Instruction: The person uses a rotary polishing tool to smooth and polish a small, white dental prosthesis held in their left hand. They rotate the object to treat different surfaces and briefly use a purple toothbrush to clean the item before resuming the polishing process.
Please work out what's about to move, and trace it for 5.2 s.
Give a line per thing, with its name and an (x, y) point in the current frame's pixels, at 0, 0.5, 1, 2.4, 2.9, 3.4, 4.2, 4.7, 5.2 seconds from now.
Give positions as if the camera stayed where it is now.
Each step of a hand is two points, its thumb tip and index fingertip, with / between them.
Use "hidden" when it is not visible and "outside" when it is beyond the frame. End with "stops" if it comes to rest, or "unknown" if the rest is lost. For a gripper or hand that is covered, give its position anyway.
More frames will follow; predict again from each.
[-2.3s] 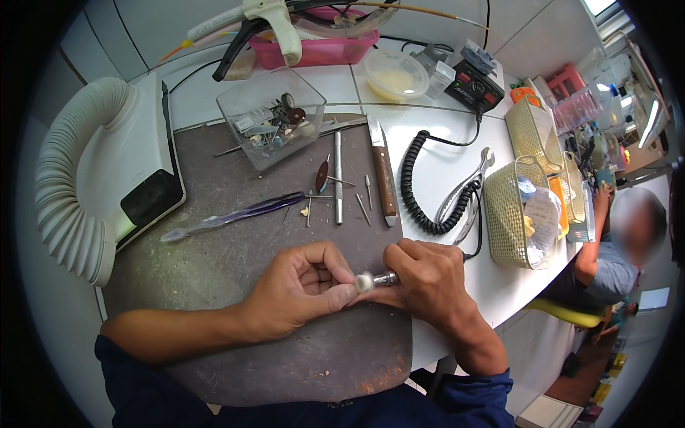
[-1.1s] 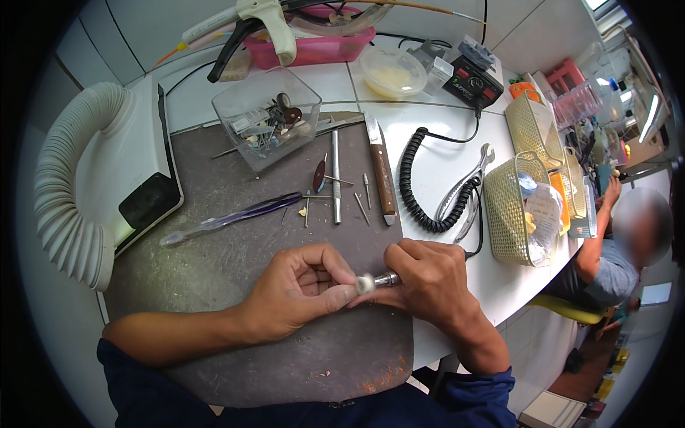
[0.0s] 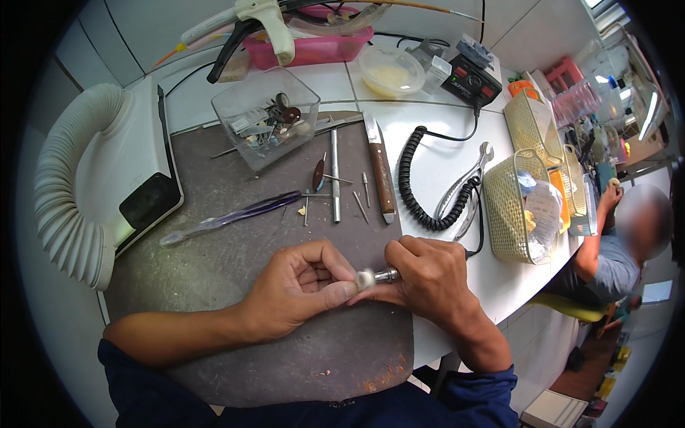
black and silver rotary polishing handpiece: (394, 274) (403, 268) (391, 279) (440, 193) (442, 198) stops
small white dental prosthesis: (358, 284) (357, 281) (355, 281) (353, 271) (338, 241) (328, 232) (287, 275) (302, 249) (316, 223)
purple toothbrush: (233, 216) (233, 216) (233, 216) (233, 216) (233, 216) (233, 216) (222, 219) (380, 250) (413, 243)
left hand: (354, 291)/(345, 283) (352, 284)/(345, 276) (352, 283)/(344, 275) (348, 276)/(352, 265) (336, 249)/(336, 235) (325, 235)/(329, 224) (283, 283)/(286, 272) (304, 242)/(308, 220) (310, 229)/(306, 221)
right hand: (357, 293)/(404, 272) (359, 291)/(411, 270) (357, 290)/(402, 271) (431, 205)/(446, 177) (603, 221)/(638, 182) (359, 256)/(352, 228) (294, 234)/(264, 206) (412, 251)/(404, 240) (429, 255)/(427, 256)

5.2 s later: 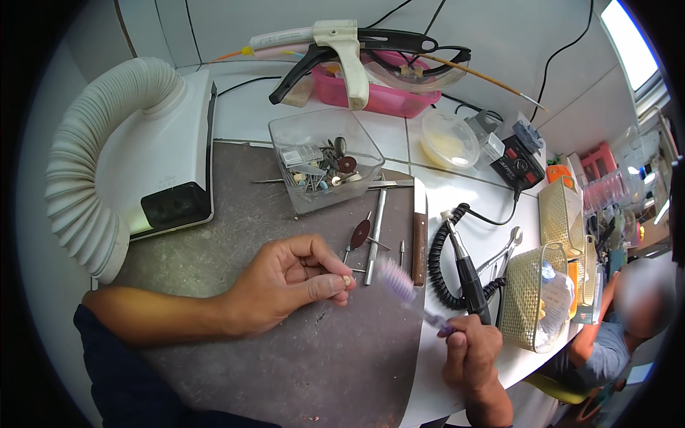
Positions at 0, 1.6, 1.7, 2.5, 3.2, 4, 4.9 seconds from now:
small white dental prosthesis: (348, 280) (348, 282) (348, 283) (348, 285) (354, 329) (346, 314) hidden
purple toothbrush: (435, 319) (419, 315) (419, 315) (422, 313) (381, 312) (415, 310) (386, 310)
left hand: (340, 285)/(338, 276) (341, 290)/(348, 275) (341, 290)/(348, 274) (340, 287)/(353, 279) (351, 333)/(354, 321) (339, 319)/(350, 307) (318, 276)/(311, 266)
right hand: (444, 330)/(442, 330) (422, 336)/(417, 349) (422, 336)/(417, 349) (420, 336)/(416, 343) (407, 333)/(405, 314) (422, 339)/(432, 316) (400, 343)/(400, 310)

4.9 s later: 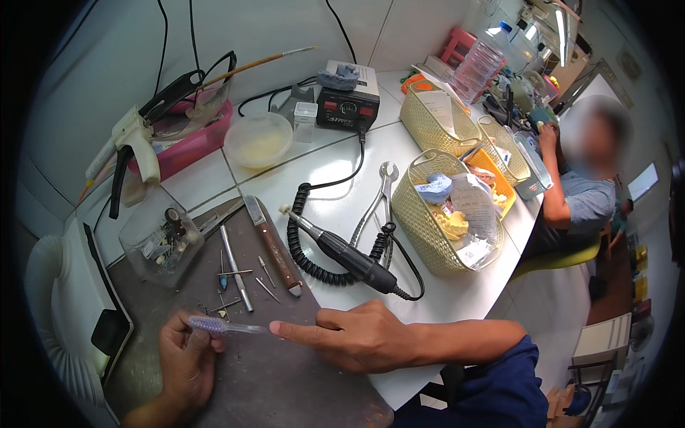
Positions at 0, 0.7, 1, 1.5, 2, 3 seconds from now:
purple toothbrush: (260, 330) (263, 328) (261, 334) (275, 332) (285, 334) (269, 333)
left hand: (205, 329)/(204, 323) (195, 320)/(194, 317) (190, 318)/(192, 316) (192, 325)/(187, 315) (217, 339)/(202, 327) (269, 370)/(255, 345)
right hand: (325, 342)/(278, 322) (322, 337)/(280, 325) (326, 340)/(291, 323) (321, 342)/(299, 324) (312, 352)/(331, 344) (304, 366)/(283, 361)

